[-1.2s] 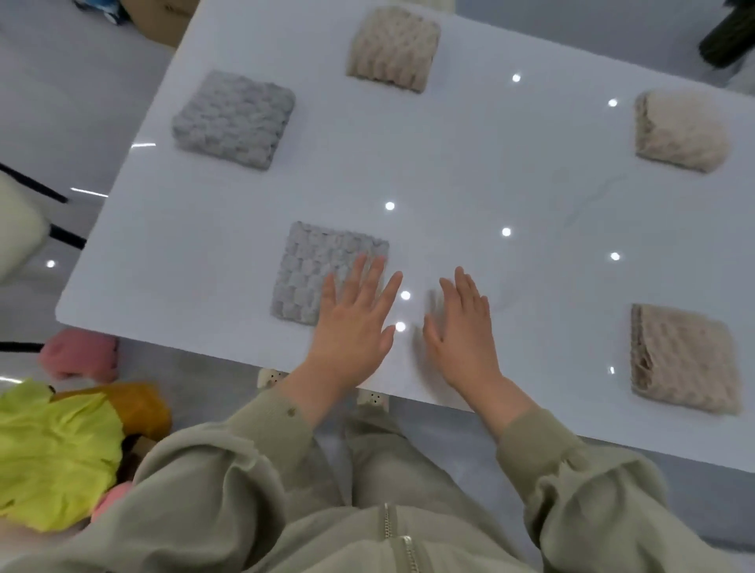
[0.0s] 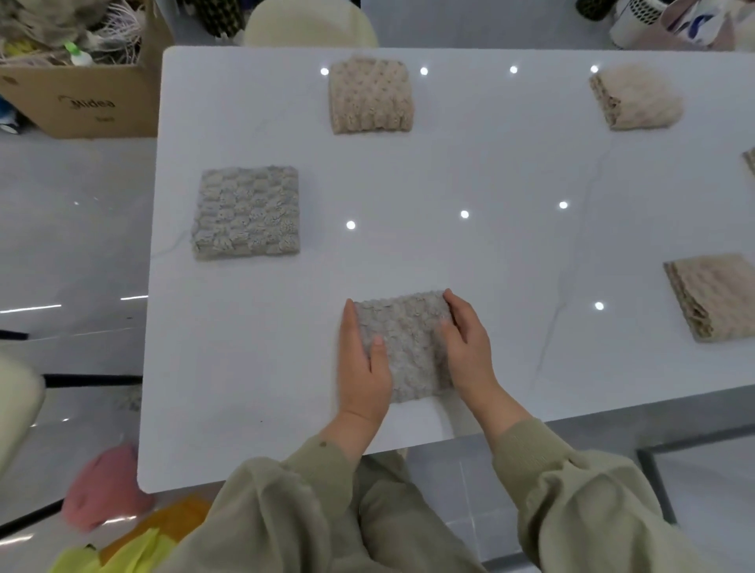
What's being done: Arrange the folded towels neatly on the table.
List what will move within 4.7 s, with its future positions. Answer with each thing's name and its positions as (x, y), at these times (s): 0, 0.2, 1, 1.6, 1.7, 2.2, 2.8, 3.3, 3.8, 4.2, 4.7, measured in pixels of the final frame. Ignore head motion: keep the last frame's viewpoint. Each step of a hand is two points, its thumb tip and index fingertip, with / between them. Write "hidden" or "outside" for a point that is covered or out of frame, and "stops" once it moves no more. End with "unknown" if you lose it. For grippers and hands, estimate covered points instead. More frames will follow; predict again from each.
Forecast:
left hand: (377, 333)/(351, 302) (378, 333)/(352, 303) (397, 394)/(346, 399) (405, 372)/(358, 392) (405, 373)/(357, 393) (410, 368)/(361, 386) (390, 365)/(347, 329) (290, 341)/(273, 279) (313, 306)/(332, 252) (308, 293)/(337, 249) (223, 272)/(266, 238)
right hand: (439, 318)/(443, 291) (439, 320)/(444, 293) (420, 263)/(403, 254) (389, 313)/(358, 306) (390, 314)/(361, 306) (387, 319)/(359, 312) (400, 325)/(387, 283) (350, 320)/(366, 281) (363, 313)/(397, 287) (355, 314)/(394, 302) (252, 323)/(303, 328)

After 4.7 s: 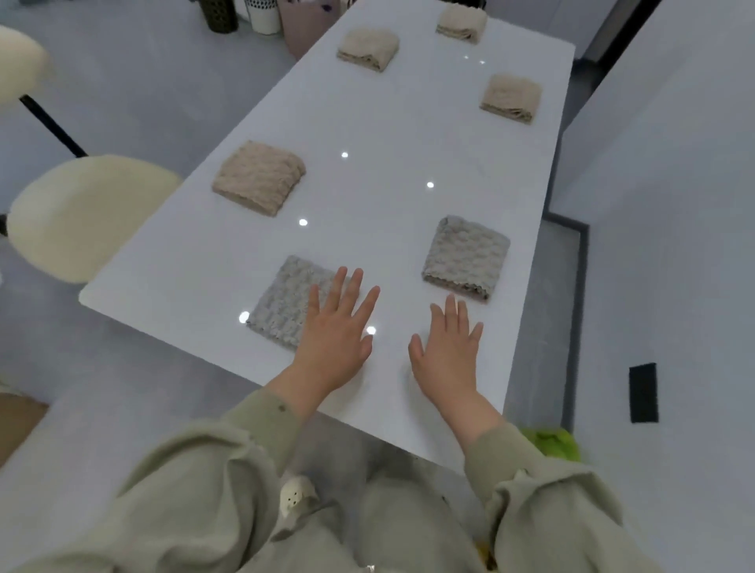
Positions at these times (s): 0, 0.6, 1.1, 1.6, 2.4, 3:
gray folded towel: (295, 304) (295, 304) (310, 309) (305, 306) stops
left hand: (371, 329)/(373, 280) (331, 296)/(334, 261) (288, 258)/(286, 234) (290, 261)/(296, 243) (275, 270)/(278, 249) (263, 322)/(234, 314)
right hand: (418, 330)/(438, 300) (389, 327)/(405, 300) (347, 286)/(371, 269) (325, 282)/(356, 272) (334, 295)/(362, 284) (327, 259)/(318, 247)

